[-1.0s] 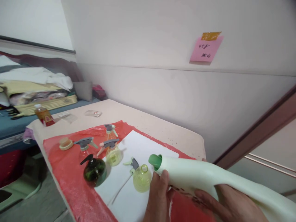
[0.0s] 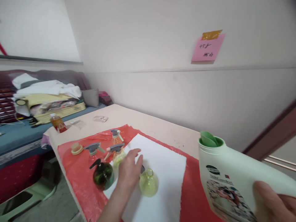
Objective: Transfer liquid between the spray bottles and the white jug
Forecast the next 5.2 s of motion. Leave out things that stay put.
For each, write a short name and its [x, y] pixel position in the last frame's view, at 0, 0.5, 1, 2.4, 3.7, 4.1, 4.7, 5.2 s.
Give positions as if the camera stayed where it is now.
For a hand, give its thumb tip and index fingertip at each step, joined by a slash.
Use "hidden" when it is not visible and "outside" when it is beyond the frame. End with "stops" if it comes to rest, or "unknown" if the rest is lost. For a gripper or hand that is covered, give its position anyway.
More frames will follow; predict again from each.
white detergent jug with green spout: hidden hidden [222, 173] [165, 145] stops
round yellow spray bottle: [148, 183] [148, 183] [148, 183] [148, 183] [171, 185] [171, 183] [170, 182] [172, 185]
grey and pale green spray head with tube: [142, 169] [142, 169] [141, 165] [207, 166] [189, 166] [183, 162] [183, 160] [185, 159]
left hand: [140, 156]/[141, 152] [140, 189]/[142, 163] [141, 180]/[145, 176] [146, 176]/[141, 151] [174, 197]/[170, 173] [170, 191]/[165, 172] [175, 187]/[165, 173] [181, 189]/[168, 175]

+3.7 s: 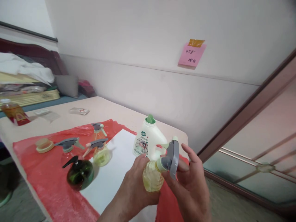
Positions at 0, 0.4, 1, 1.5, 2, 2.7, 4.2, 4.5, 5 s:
grey and pale green spray head with tube: [171, 158] [166, 155] [166, 153] [168, 152] [168, 155] [166, 152] [165, 153] stops
left hand: [155, 187]/[152, 166] [151, 182]/[148, 165] [156, 178]/[148, 166] [161, 179]/[150, 168] [157, 175]/[148, 169] [157, 175]/[147, 166] [159, 180]/[150, 168] [158, 179]/[147, 164] [158, 174]/[148, 163]
right hand: [166, 167]/[181, 146] [160, 164]/[160, 155] [163, 158]/[160, 154] [161, 162]/[161, 157] [158, 161]/[164, 161] [158, 160]/[158, 156] [158, 160]/[154, 155] [158, 161]/[154, 154] [157, 162]/[154, 158]

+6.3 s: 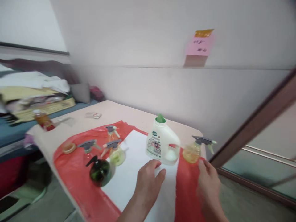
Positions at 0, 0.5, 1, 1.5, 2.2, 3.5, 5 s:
round dark green bottle: [100, 173] [100, 173] [140, 184] [153, 182] [149, 175] [151, 178] [142, 182]
black pump head with tube: [93, 160] [106, 164] [124, 169] [145, 147] [143, 149] [135, 148] [135, 158]
left hand: [161, 169]/[161, 166] [102, 154]/[100, 156] [133, 164]/[132, 166] [154, 160]/[155, 153] [152, 157]/[151, 153] [138, 148]/[138, 150] [132, 154]/[130, 154]
right hand: [198, 160]/[201, 159] [199, 159]/[201, 155] [139, 209]/[150, 164] [153, 197]/[157, 159] [152, 192]/[157, 161] [157, 194]/[155, 162] [160, 163]/[169, 153]

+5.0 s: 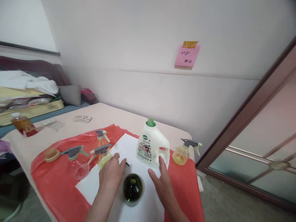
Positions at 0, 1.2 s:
left hand: [123, 159]/[120, 159] [127, 154]/[127, 157]
right hand: [151, 167]/[160, 156] [164, 151]/[164, 154]

